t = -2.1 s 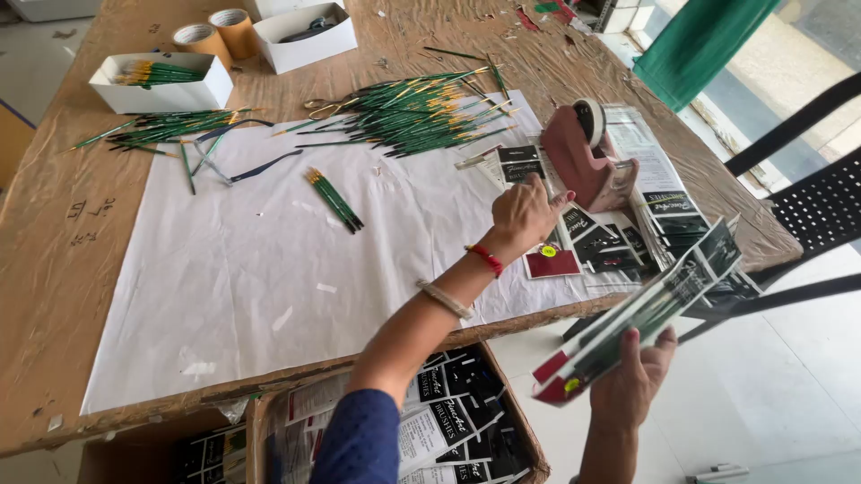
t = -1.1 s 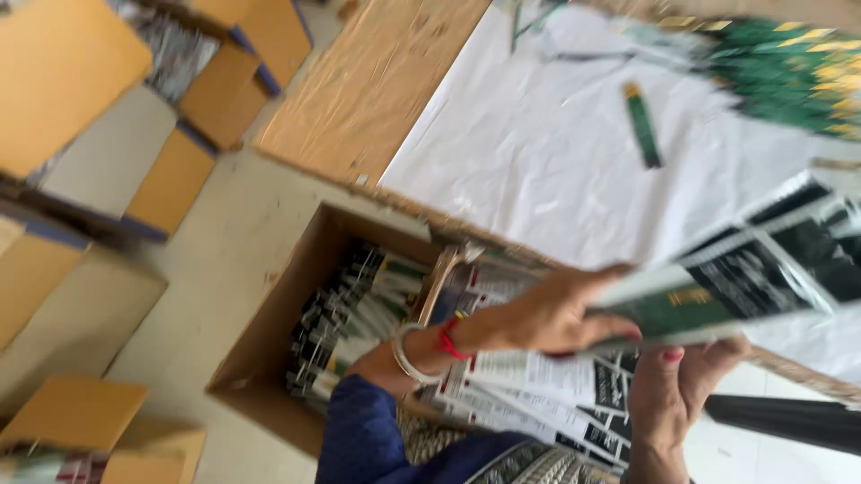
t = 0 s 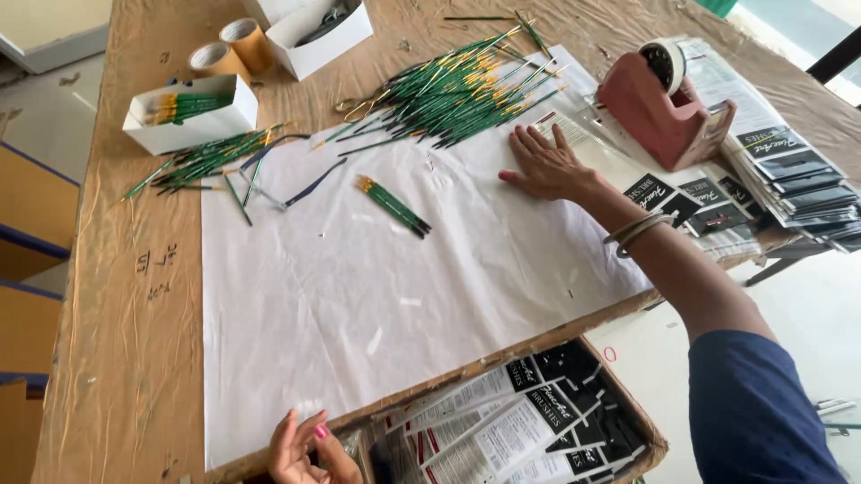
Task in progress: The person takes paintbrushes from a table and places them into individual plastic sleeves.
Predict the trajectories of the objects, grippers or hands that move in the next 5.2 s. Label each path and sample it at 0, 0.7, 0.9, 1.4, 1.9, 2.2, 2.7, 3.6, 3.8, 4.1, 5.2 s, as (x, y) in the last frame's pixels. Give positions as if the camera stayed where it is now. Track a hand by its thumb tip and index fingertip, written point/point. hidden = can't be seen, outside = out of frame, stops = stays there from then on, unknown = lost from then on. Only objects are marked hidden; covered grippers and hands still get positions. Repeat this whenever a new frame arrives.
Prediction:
paintbrush packet: (509, 436) (509, 436) (509, 436) (494, 426) (489, 440) (507, 414) (491, 416) (488, 429) (486, 428) (486, 425) (615, 328)
left hand: (311, 430)/(281, 425) (392, 431)/(383, 413) (452, 464)/(427, 418) (448, 451)/(436, 445) (441, 457)/(423, 435) outside/(346, 473) (454, 394)/(453, 387) (463, 399)/(461, 370) (459, 394)/(457, 367) (444, 404)/(445, 395) (396, 429)/(407, 431)
right hand: (503, 177)/(513, 135) (552, 357)/(532, 348) (536, 435)/(518, 407) (503, 422)/(470, 393) (511, 434)/(463, 403) (502, 421)/(485, 401) (498, 418)/(489, 394) (577, 293)/(570, 290) (545, 355)/(533, 337) (506, 370)/(503, 370) (557, 340)/(538, 311)

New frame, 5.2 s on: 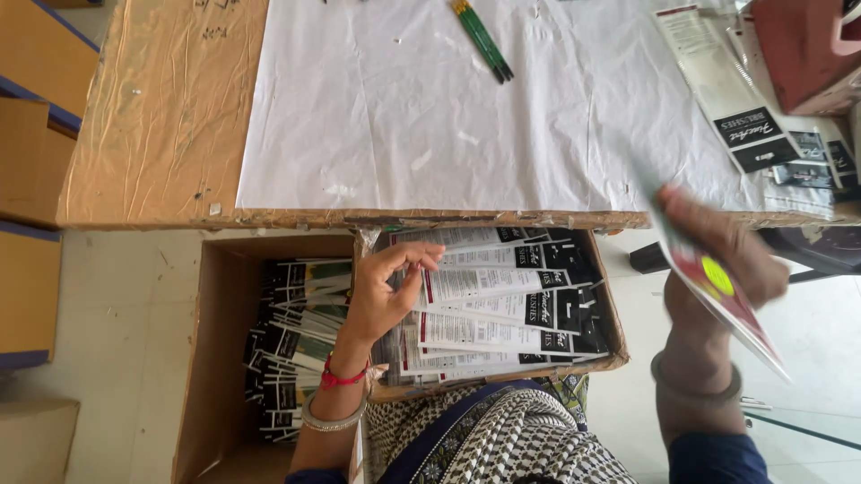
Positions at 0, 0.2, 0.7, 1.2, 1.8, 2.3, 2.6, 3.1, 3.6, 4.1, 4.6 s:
paintbrush packet: (700, 262) (629, 112) stops
paintbrush packet: (509, 282) (509, 282) (490, 287) (457, 271) (494, 294) (477, 307) (514, 274) (497, 267) (525, 315) (508, 270) (684, 116)
left hand: (421, 270)/(433, 275) (428, 287)/(435, 274) (430, 290)/(443, 284) (481, 308)/(464, 283) (472, 260)/(480, 244) (481, 266)/(490, 242) (499, 287)/(512, 255) (467, 278)/(475, 258) (470, 318)/(485, 306) (472, 289)/(473, 276) (425, 249)/(434, 232)
right hand: (655, 242)/(646, 205) (536, 267)/(530, 245) (490, 293)/(476, 268) (490, 293)/(477, 261) (495, 322)/(493, 293) (494, 264)/(488, 237) (594, 226)/(596, 214) (531, 271)/(531, 264) (574, 305)/(570, 311) (556, 282)/(558, 271) (636, 184)/(644, 152)

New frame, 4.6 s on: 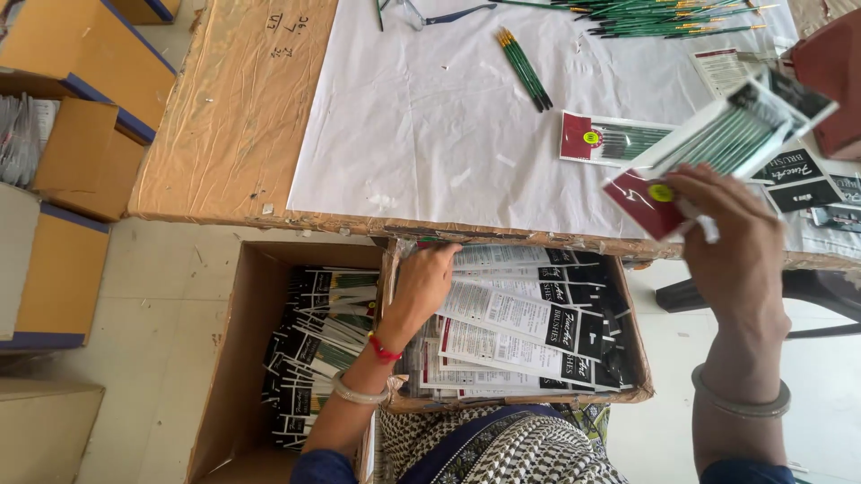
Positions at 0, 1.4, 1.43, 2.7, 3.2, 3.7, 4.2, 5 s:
paintbrush packet: (720, 148) (693, 174) stops
paintbrush packet: hidden (502, 305) (504, 306) (529, 312) (508, 316) (640, 325) (728, 145) (728, 145)
paintbrush packet: hidden hidden hidden hidden hidden hidden (511, 303) (521, 318)
left hand: (450, 261)/(461, 246) (495, 269)/(506, 262) (497, 269)/(509, 263) (505, 290)/(505, 283) (480, 299)/(492, 294) (466, 288)/(480, 291) (456, 303)/(473, 292) (510, 286)/(513, 264)
right hand: (668, 210)/(678, 180) (529, 327)/(533, 303) (542, 311)/(551, 281) (579, 285)/(575, 285) (561, 305)/(548, 296) (613, 315)/(603, 294) (516, 324)/(515, 299) (530, 328)/(524, 314)

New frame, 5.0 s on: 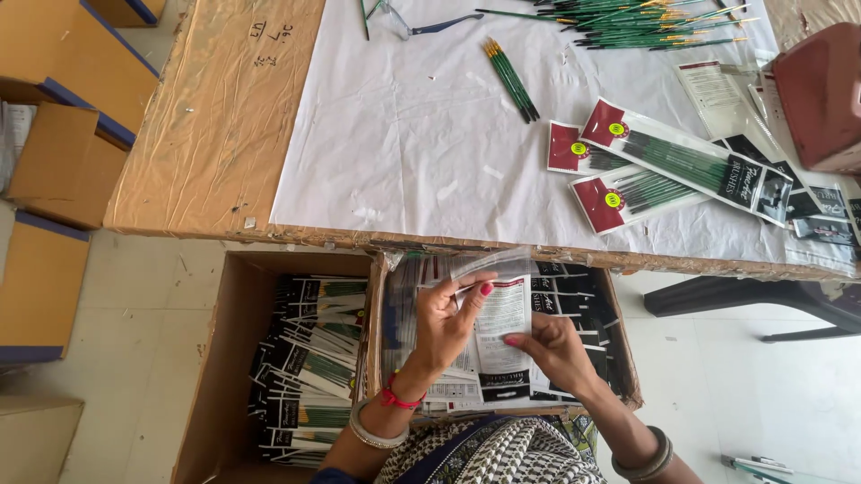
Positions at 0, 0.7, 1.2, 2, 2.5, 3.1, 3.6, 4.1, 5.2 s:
paintbrush packet: (502, 327) (533, 343) (538, 332) (515, 346) (584, 353) (666, 142) stops
paintbrush packet: hidden hidden hidden hidden hidden (509, 335) (499, 318) (514, 333) (500, 340)
left hand: (489, 295)/(492, 273) (530, 321)/(537, 320) (518, 325)/(536, 295) (487, 327)/(497, 318) (459, 302)/(466, 299) (489, 345)/(484, 331) (497, 293)/(501, 287) (519, 320)/(528, 308) (466, 330)/(478, 326)
right hand: (512, 336)/(506, 322) (533, 310)/(530, 289) (574, 326)/(572, 297) (564, 321)/(553, 319) (569, 339)/(555, 319) (503, 358)/(494, 325) (553, 299)/(574, 267) (529, 298)/(527, 283) (544, 316)/(539, 318)

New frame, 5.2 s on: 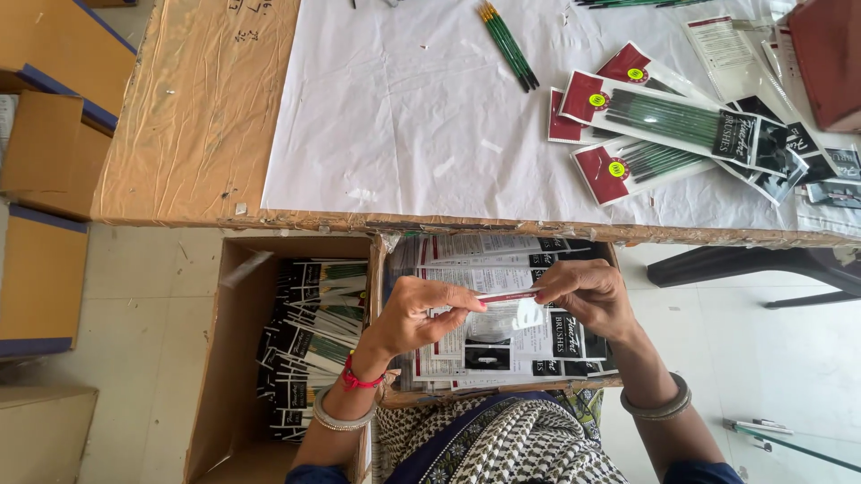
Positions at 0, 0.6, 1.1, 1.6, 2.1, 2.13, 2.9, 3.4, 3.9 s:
paintbrush packet: (500, 320) (489, 318) (709, 112) stops
paintbrush packet: hidden hidden hidden (451, 276) (498, 300) (502, 305) (521, 309) (546, 296) (533, 299)
left hand: (466, 310)/(479, 306) (459, 290)/(462, 290) (446, 258)/(453, 253) (480, 312)/(470, 293) (491, 300)/(495, 285) (494, 298)/(498, 283) (513, 292)/(523, 277) (507, 299)/(527, 279) (496, 310)/(499, 295)
right hand: (547, 294)/(541, 296) (518, 309)/(522, 291) (639, 207)/(631, 193) (495, 304)/(479, 286) (506, 339)/(510, 293) (506, 344)/(507, 315) (518, 288)/(516, 263) (626, 296)/(618, 262) (586, 299)/(585, 302)

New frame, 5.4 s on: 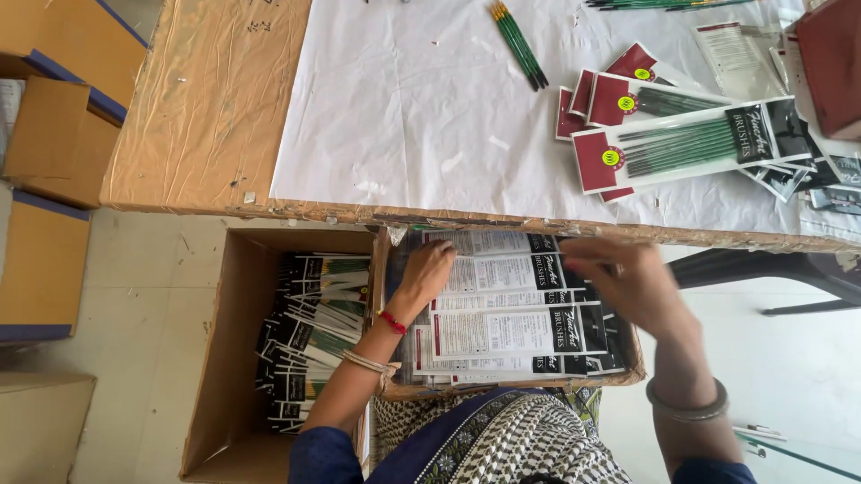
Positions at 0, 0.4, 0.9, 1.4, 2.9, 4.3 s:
paintbrush packet: (498, 274) (488, 282) (487, 259) (525, 319) (555, 325) (700, 159)
left hand: (440, 257)/(452, 249) (461, 305)/(463, 308) (501, 323)/(450, 262) (510, 284)/(516, 271) (515, 320)/(514, 311) (441, 281)/(436, 254)
right hand: (573, 267)/(566, 248) (502, 296)/(483, 273) (499, 309)/(495, 268) (518, 342)/(517, 323) (587, 310)/(585, 308) (606, 255)/(607, 224)

